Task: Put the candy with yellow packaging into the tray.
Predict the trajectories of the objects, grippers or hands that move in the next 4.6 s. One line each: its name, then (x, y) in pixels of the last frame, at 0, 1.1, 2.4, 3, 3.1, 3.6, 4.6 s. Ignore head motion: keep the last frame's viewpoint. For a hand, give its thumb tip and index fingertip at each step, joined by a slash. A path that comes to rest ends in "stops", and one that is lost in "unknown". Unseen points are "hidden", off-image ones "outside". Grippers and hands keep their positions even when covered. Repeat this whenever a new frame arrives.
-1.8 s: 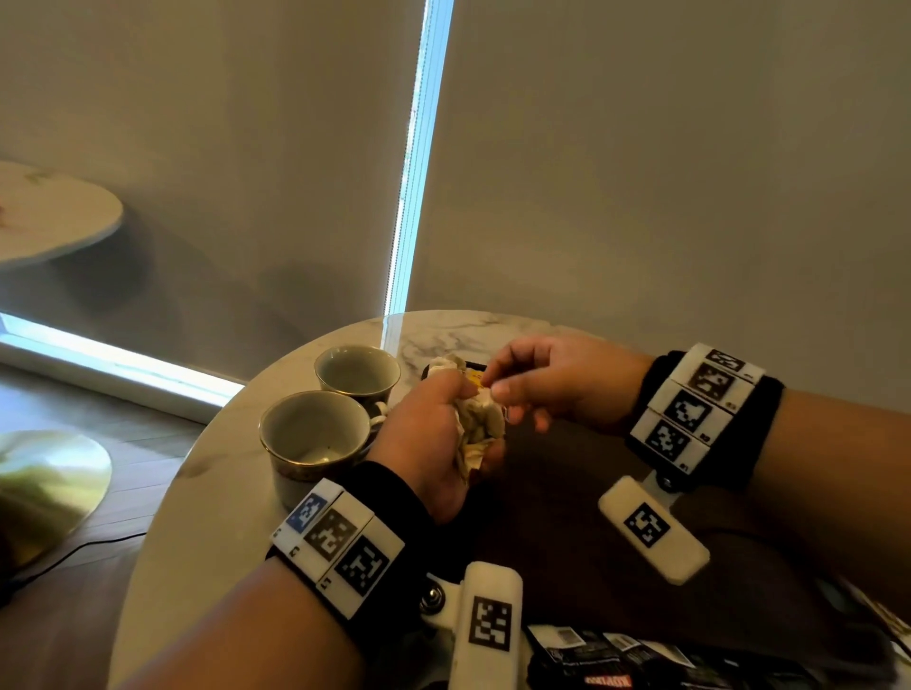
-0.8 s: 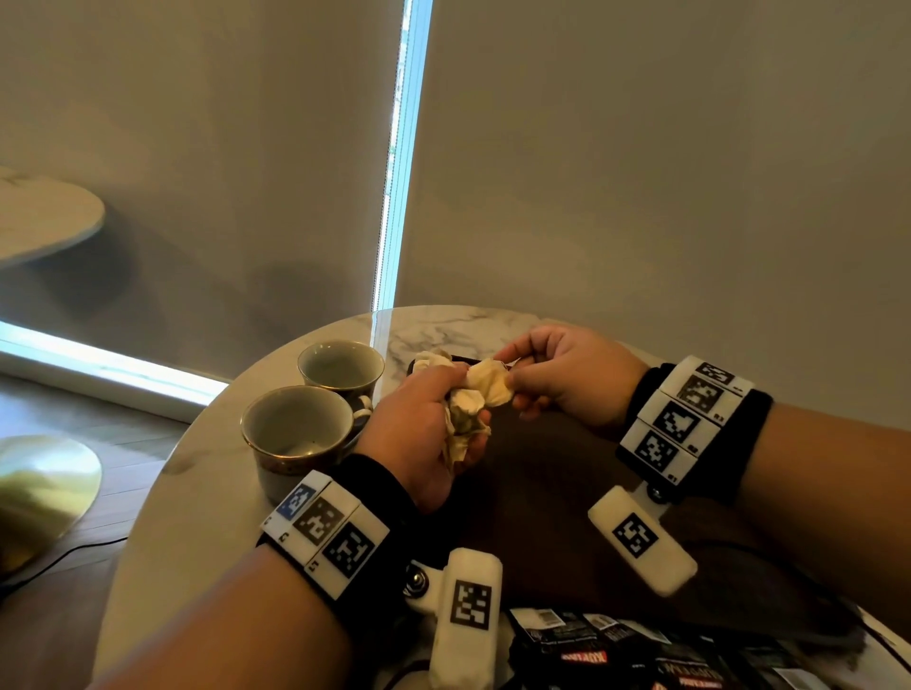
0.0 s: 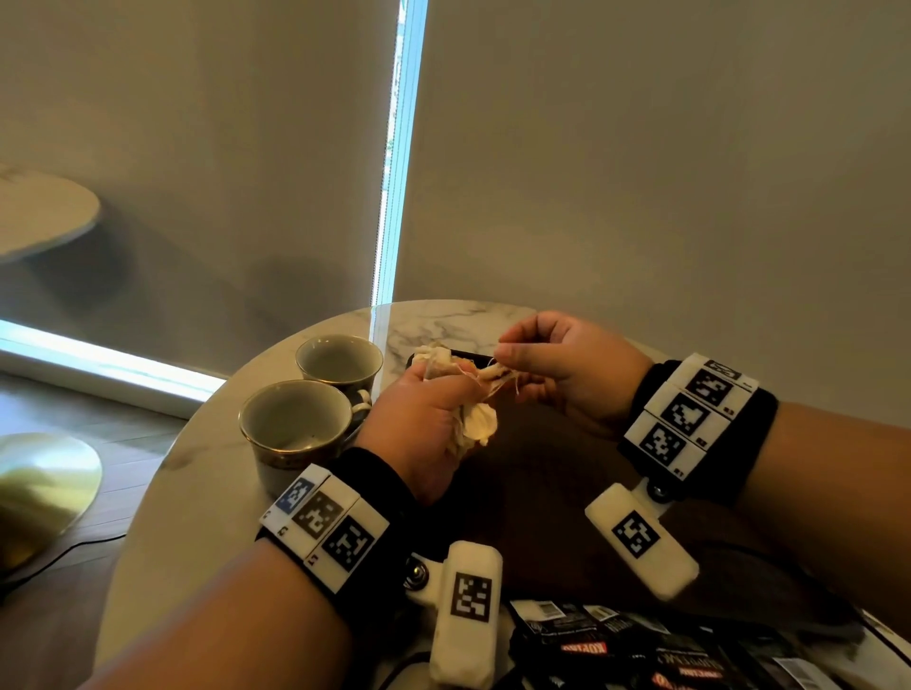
bunch of tea bags: (473, 424) (469, 441) (454, 433) (458, 436) (459, 434) (459, 439) (468, 433)
tea bag with yellow tag: (492, 376) (547, 397) hidden hidden (463, 370) (461, 369) hidden
tea bag with yellow tag: hidden (479, 397) (459, 393) (463, 399) (463, 397) (464, 398) (471, 375)
left hand: (485, 392)/(479, 368) (477, 394)/(473, 386) (451, 397)/(463, 381) (455, 400)/(467, 390) (455, 398)/(461, 390) (455, 402)/(458, 392) (465, 378)/(463, 378)
right hand: (495, 360)/(500, 343) (548, 381)/(537, 366) (475, 429)/(474, 440) (489, 414)/(465, 418) (503, 386)/(473, 387) (488, 390)/(459, 375) (480, 356)/(468, 357)

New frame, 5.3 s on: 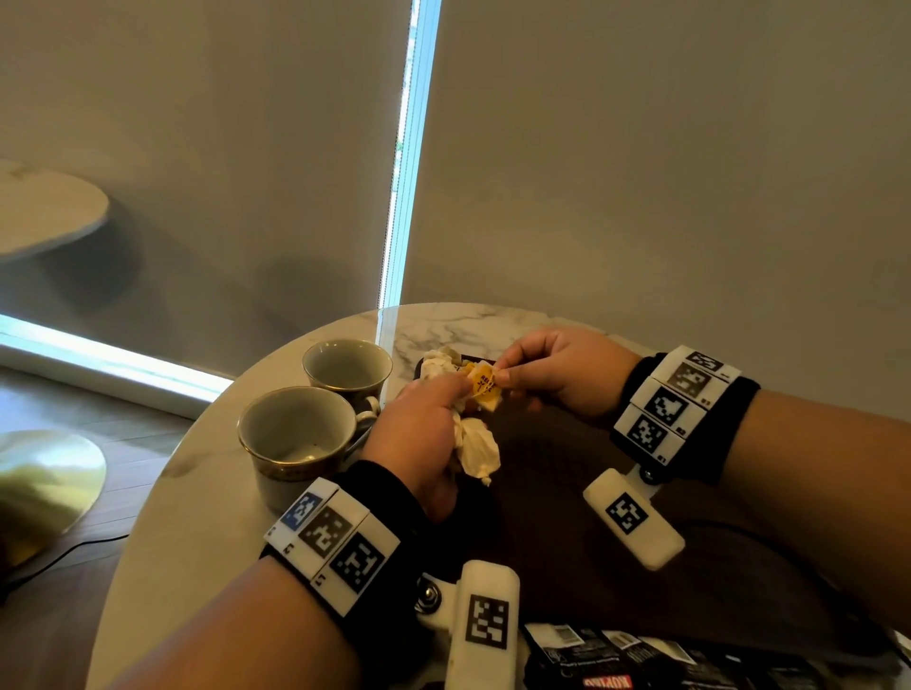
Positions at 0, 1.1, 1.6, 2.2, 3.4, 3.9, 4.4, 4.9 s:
bunch of tea bags: (475, 445) (477, 450) (489, 462) (479, 458) (471, 445) (457, 416) (468, 432) (479, 443)
tea bag with yellow tag: (483, 386) (540, 370) (518, 376) (497, 387) (463, 387) stops
white tea bag: hidden hidden hidden hidden hidden (493, 424) (541, 401) (495, 383)
left hand: (482, 376)/(478, 379) (472, 396)/(479, 379) (508, 397)/(514, 398) (469, 380)/(468, 403) (451, 395)/(461, 397) (455, 381)/(484, 369) (490, 369)/(484, 384) (497, 393)/(487, 384)
right hand: (494, 380)/(493, 376) (537, 372)/(538, 359) (523, 379)/(522, 363) (511, 380)/(502, 376) (471, 432)/(472, 440) (480, 421)/(476, 405) (521, 391)/(513, 362) (513, 343)/(510, 368)

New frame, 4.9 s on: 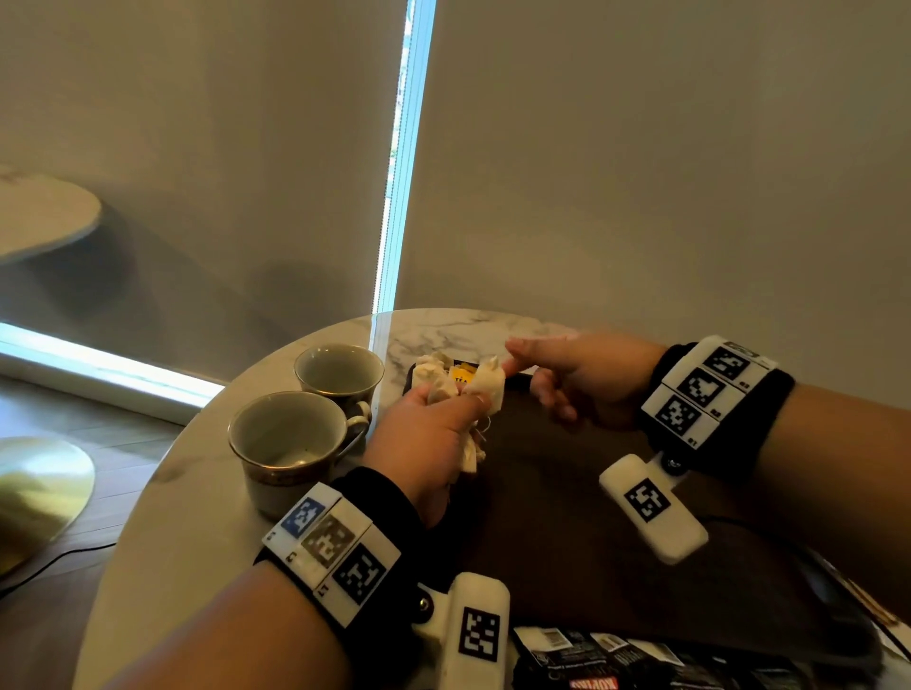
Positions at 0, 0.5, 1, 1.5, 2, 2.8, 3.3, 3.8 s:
bunch of tea bags: (470, 447) (480, 473) (475, 466) stops
white tea bag: (485, 387) (491, 383) (436, 390) (417, 391) (420, 383) stops
left hand: (487, 397)/(478, 388) (497, 422)/(484, 452) (453, 443)/(462, 458) (441, 464)/(449, 460) (441, 463)/(450, 457) (445, 444)/(460, 449) (443, 461)/(445, 456) (451, 434)/(429, 396)
right hand: (503, 348)/(500, 372) (498, 358)/(498, 369) (474, 372)/(453, 383) (465, 380)/(451, 390) (450, 358)/(438, 359) (461, 408)/(399, 414) (474, 391)/(423, 395) (462, 376)/(435, 365)

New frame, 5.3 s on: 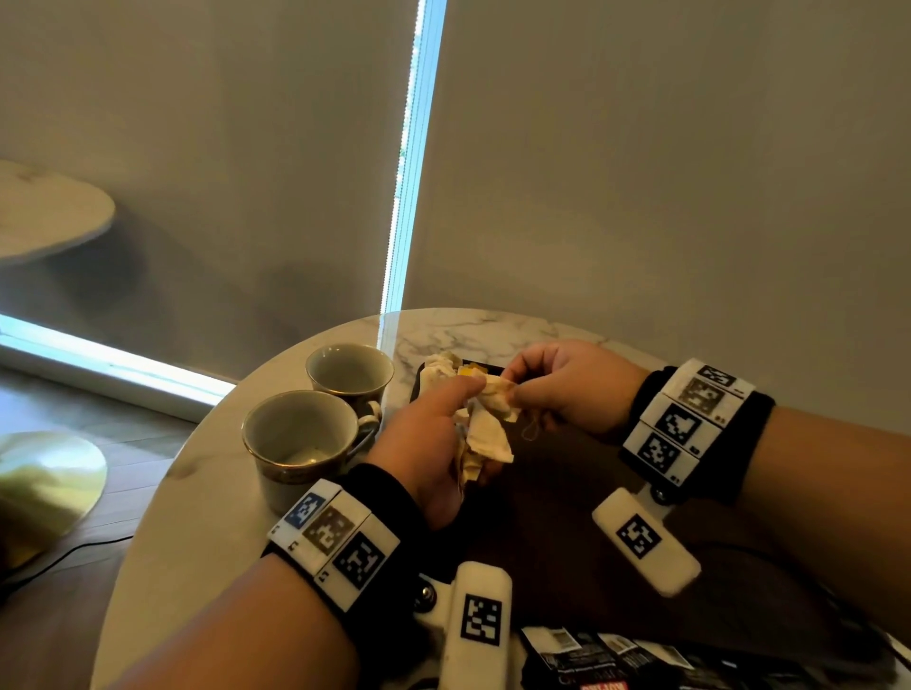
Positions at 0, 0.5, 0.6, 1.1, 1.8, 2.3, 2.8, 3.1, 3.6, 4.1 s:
bunch of tea bags: (481, 441) (480, 450) (486, 449) (465, 444) (463, 445) (462, 445) (464, 452) (479, 450) (474, 446) (476, 471)
tea bag with yellow tag: (497, 397) (522, 396) (519, 405) (510, 382) (465, 399) (465, 385) stops
white tea bag: hidden hidden hidden hidden hidden (465, 421) (475, 405) (491, 395) (471, 395) (444, 389)
left hand: (487, 387)/(499, 398) (497, 397)/(511, 415) (508, 395)/(510, 406) (464, 410)/(466, 419) (448, 414)/(467, 414) (450, 412)/(471, 412) (457, 390)/(478, 404) (486, 397)/(484, 398) (474, 405)/(477, 404) (452, 450)/(464, 444)
right hand: (506, 401)/(497, 394) (527, 386)/(516, 378) (522, 392)/(510, 384) (528, 390)/(515, 384) (497, 399)/(473, 400) (498, 425)/(489, 434) (479, 389)/(484, 386) (495, 369)/(497, 361) (488, 419)/(476, 395) (469, 408)/(450, 387)

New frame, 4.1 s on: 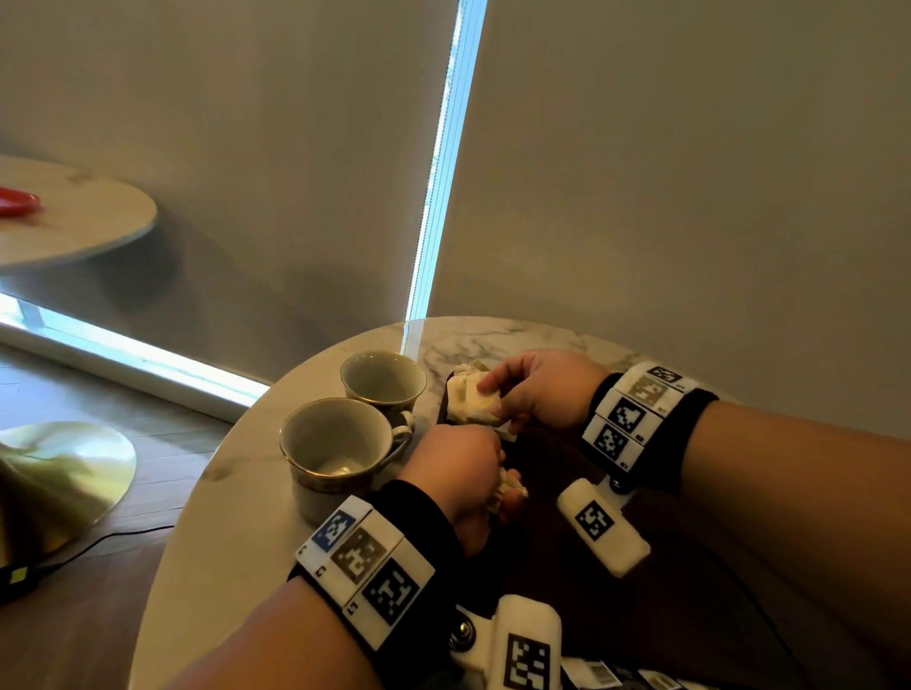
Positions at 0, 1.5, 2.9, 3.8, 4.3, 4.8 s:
bunch of tea bags: (508, 487) (508, 453) (504, 463) (510, 468) (505, 505) (502, 504)
white tea bag: hidden hidden (541, 403) (539, 408) (478, 408) (465, 398)
left hand: (483, 463)/(496, 458) (481, 382)/(518, 402) (516, 404)/(520, 400) (523, 419)/(519, 412) (492, 475)/(502, 452) (497, 477)/(498, 462)
right hand: (501, 420)/(482, 399) (534, 439)/(518, 422) (543, 414)/(546, 404) (536, 425)/(536, 385) (491, 428)/(475, 392) (495, 382)/(495, 368)

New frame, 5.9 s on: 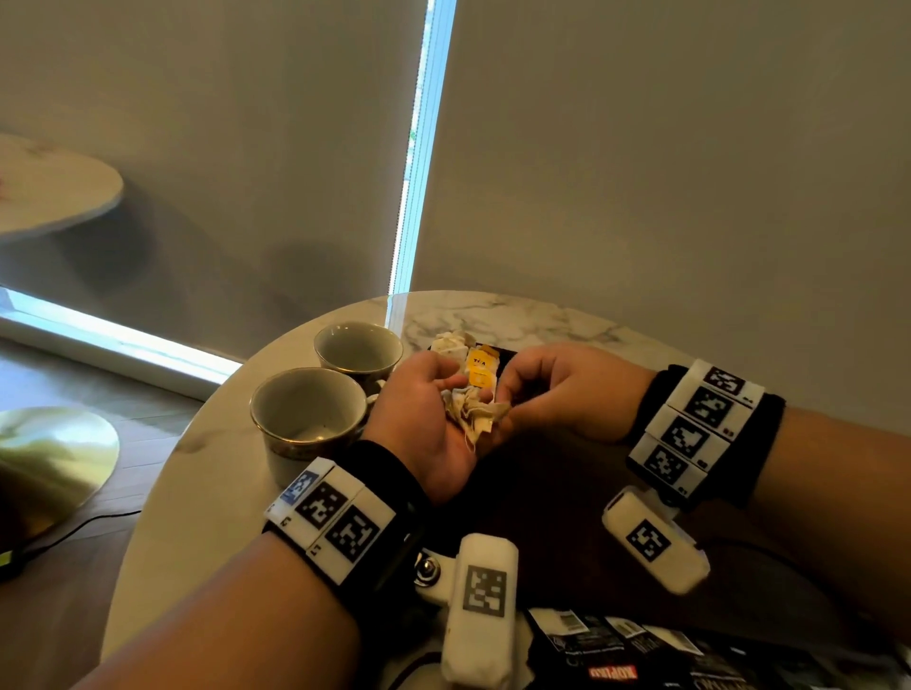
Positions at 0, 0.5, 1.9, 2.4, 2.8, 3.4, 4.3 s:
bunch of tea bags: (474, 413) (487, 421) (484, 430) (462, 431) (470, 447) (470, 449) (468, 438)
white tea bag: hidden (510, 372) (506, 376) (470, 369) (448, 374) (442, 366) (442, 366)
left hand: (464, 368)/(493, 370) (500, 379)/(503, 381) (488, 380)/(497, 389) (459, 406)/(472, 397) (467, 425)/(480, 418) (465, 418)/(484, 409) (464, 416)/(484, 401)
right hand: (500, 431)/(494, 409) (521, 371)/(518, 358) (511, 409)/(496, 371) (478, 395)/(471, 374) (480, 398)/(473, 379) (468, 393)/(444, 390) (483, 380)/(459, 380)

